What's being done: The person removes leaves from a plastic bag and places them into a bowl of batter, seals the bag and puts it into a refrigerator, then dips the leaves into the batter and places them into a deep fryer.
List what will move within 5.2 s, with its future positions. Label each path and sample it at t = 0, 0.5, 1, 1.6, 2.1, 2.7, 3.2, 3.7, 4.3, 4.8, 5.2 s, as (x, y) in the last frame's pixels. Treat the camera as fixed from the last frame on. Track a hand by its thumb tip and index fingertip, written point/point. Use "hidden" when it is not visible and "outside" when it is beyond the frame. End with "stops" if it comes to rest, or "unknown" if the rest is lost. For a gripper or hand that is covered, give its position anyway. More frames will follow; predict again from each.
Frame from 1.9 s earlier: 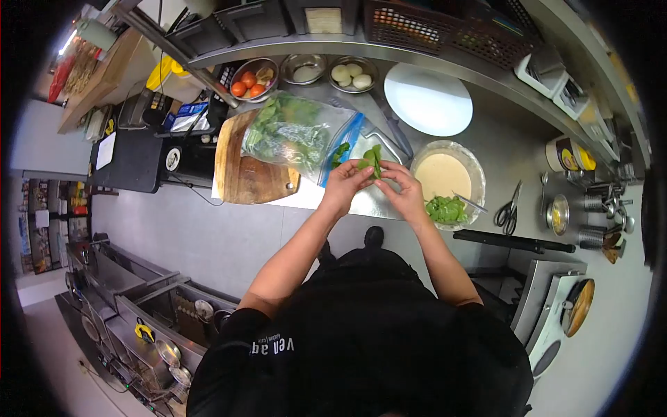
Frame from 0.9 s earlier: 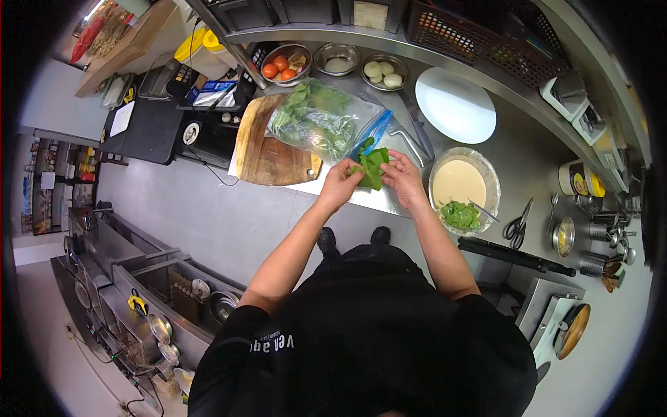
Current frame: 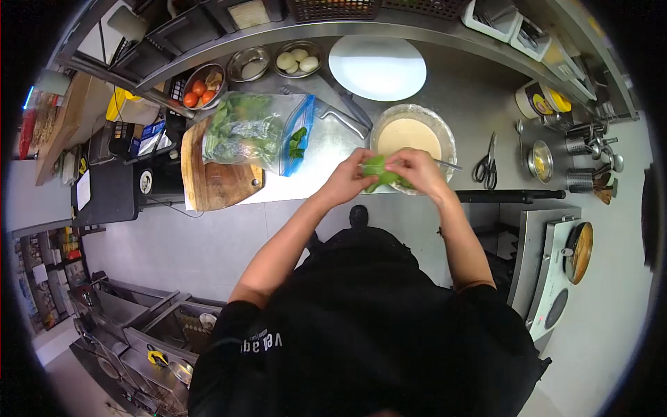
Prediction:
clear zip bag of greens with blue seal: (256, 132) (256, 132) (253, 132) (254, 132) (348, 184) (452, 414) outside outside stops
small bunch of green leaves: (379, 172) (420, 173) stops
left hand: (374, 174)/(374, 158) (278, 125)/(263, 112) (218, 109)/(219, 115) (218, 111)/(231, 116) (303, 109)/(323, 122) (494, 416)/(492, 404) outside outside outside outside outside
right hand: (389, 170)/(389, 163) (380, 159)/(381, 145) (294, 117)/(294, 127) (275, 131)/(270, 124) (395, 272)/(399, 226) outside outside outside stops

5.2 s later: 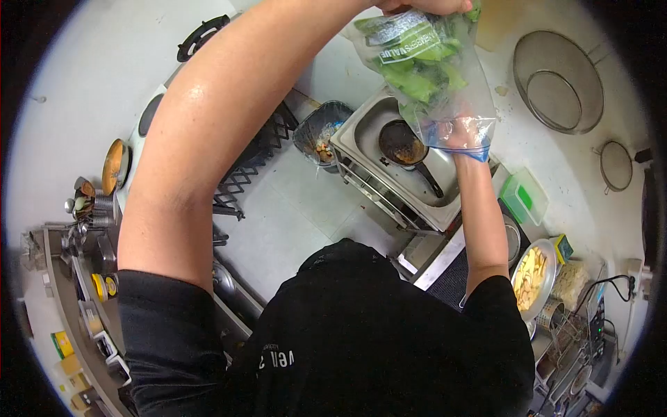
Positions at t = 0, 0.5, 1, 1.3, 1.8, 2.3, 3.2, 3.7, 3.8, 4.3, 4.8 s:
clear zip bag of greens with blue seal: (429, 78) (384, 74) (174, 200) (168, 362) outside outside outside outside outside outside outside
left hand: (476, 6)/(444, 14) (377, 6)/(384, 4) (152, 243)/(163, 210) (182, 380)/(175, 357) outside outside outside outside outside outside outside
right hand: (453, 90)/(439, 86) (421, 77)/(403, 78) (160, 173)/(167, 151) (137, 376)/(142, 349) outside outside outside outside outside outside outside

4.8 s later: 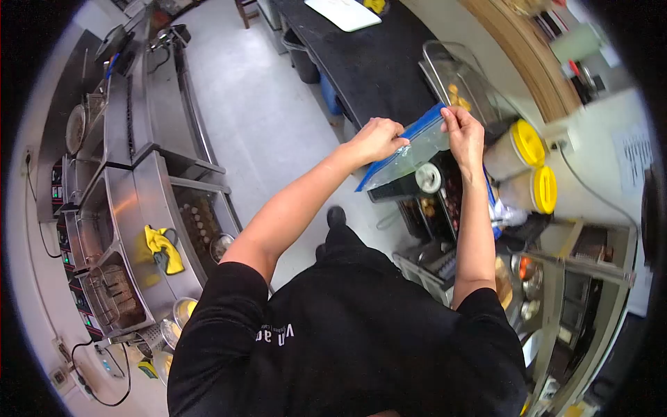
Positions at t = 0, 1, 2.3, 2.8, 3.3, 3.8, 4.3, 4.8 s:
clear zip bag of greens with blue seal: (406, 156) outside outside outside outside outside outside hidden
glass refrigerator door: hidden outside outside outside outside outside outside (226, 5)
left hand: (409, 144)/(401, 139) (200, 2)/(199, 5) outside outside outside outside outside outside
right hand: (445, 110)/(443, 114) outside outside outside outside outside/(169, 4) (160, 15)/(157, 23) (154, 21)/(151, 30)

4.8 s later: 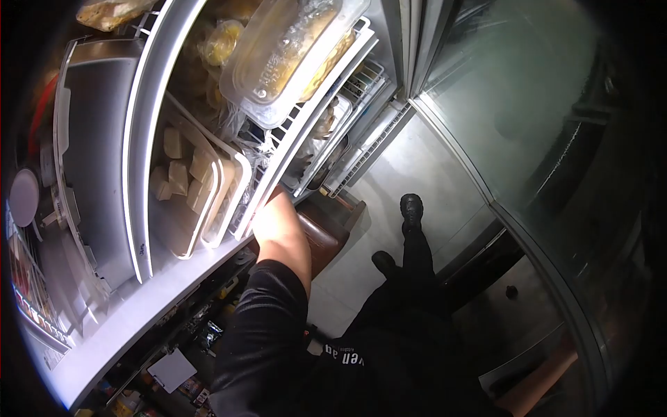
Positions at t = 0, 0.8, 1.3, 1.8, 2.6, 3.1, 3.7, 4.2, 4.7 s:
glass refrigerator door: (526, 156) (553, 183) (625, 236) hidden hidden hidden hidden hidden hidden
left hand: (269, 155)/(274, 150) (283, 157)/(281, 151) (366, 301)/(355, 266) (308, 273)/(308, 261) unknown
right hand: (590, 322)/(595, 309) (552, 357)/(560, 337) (407, 369)/(413, 355) (446, 408)/(441, 385) unknown

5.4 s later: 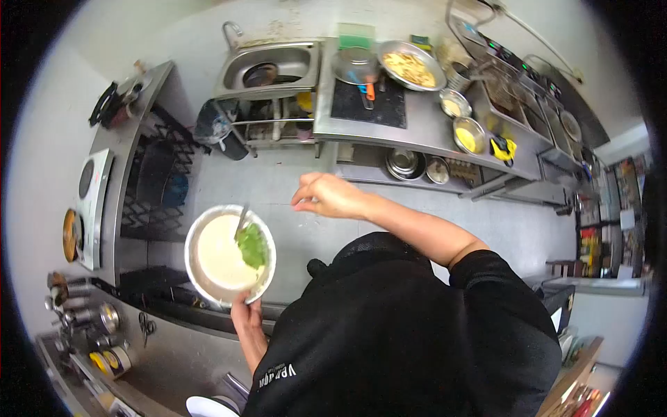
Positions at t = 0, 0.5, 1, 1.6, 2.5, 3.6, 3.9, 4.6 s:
metal bowl of batter with spoon: (230, 255) (467, 167) (554, 188) (567, 178) (566, 158) (548, 137) (548, 135) (549, 132)
small bunch of green leaves: (251, 246) (469, 185) (550, 206) (563, 190) (565, 170) (548, 149) (548, 145) (549, 141)
small green leaf: hidden hidden hidden hidden (561, 150) (536, 128) stops
left hand: (247, 293)/(241, 282) (449, 196)/(443, 188) (539, 195)/(535, 195) (556, 183)/(554, 185) (562, 172)/(556, 170) (549, 157)/(542, 155) (550, 154)/(544, 154) (549, 151)/(543, 149)
right hand: (301, 211)/(298, 205) (527, 194)/(526, 191) (573, 202)/(572, 200) (570, 187)/(569, 187) (563, 152)/(562, 151) (537, 79)/(539, 72) (537, 78)/(538, 71) (549, 118)/(546, 117)

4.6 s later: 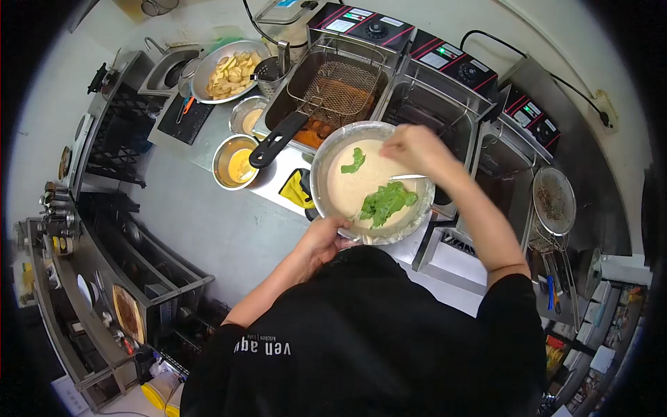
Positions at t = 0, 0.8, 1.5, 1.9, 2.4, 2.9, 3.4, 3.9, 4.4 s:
metal bowl of batter with spoon: (372, 182) (372, 183) (371, 185) (370, 187) (372, 186) (360, 187) stops
small bunch of green leaves: (387, 202) (381, 208) (381, 208) (378, 213) (379, 210) (368, 213) (370, 210) (367, 209) (358, 213)
small green leaf: (354, 161) (355, 168) (376, 166) (387, 155) (389, 160) (424, 134) (425, 157) stops
green leaf: hidden hidden hidden hidden hidden hidden hidden (381, 200) (342, 180)
left hand: (348, 222)/(351, 214) (346, 222)/(350, 210) (344, 220)/(349, 206) (340, 221)/(347, 208) (340, 218)/(347, 209) (328, 221)/(334, 213) (325, 220)/(331, 215) (331, 220)/(337, 213) (328, 220)/(336, 211)
right hand: (388, 151)/(390, 146) (371, 167)/(376, 162) (389, 151)/(391, 146) (403, 146)/(404, 146) (404, 149)/(403, 146) (440, 133)/(441, 129) (444, 143)/(449, 140) (391, 204)/(403, 198) (355, 175)/(362, 176)

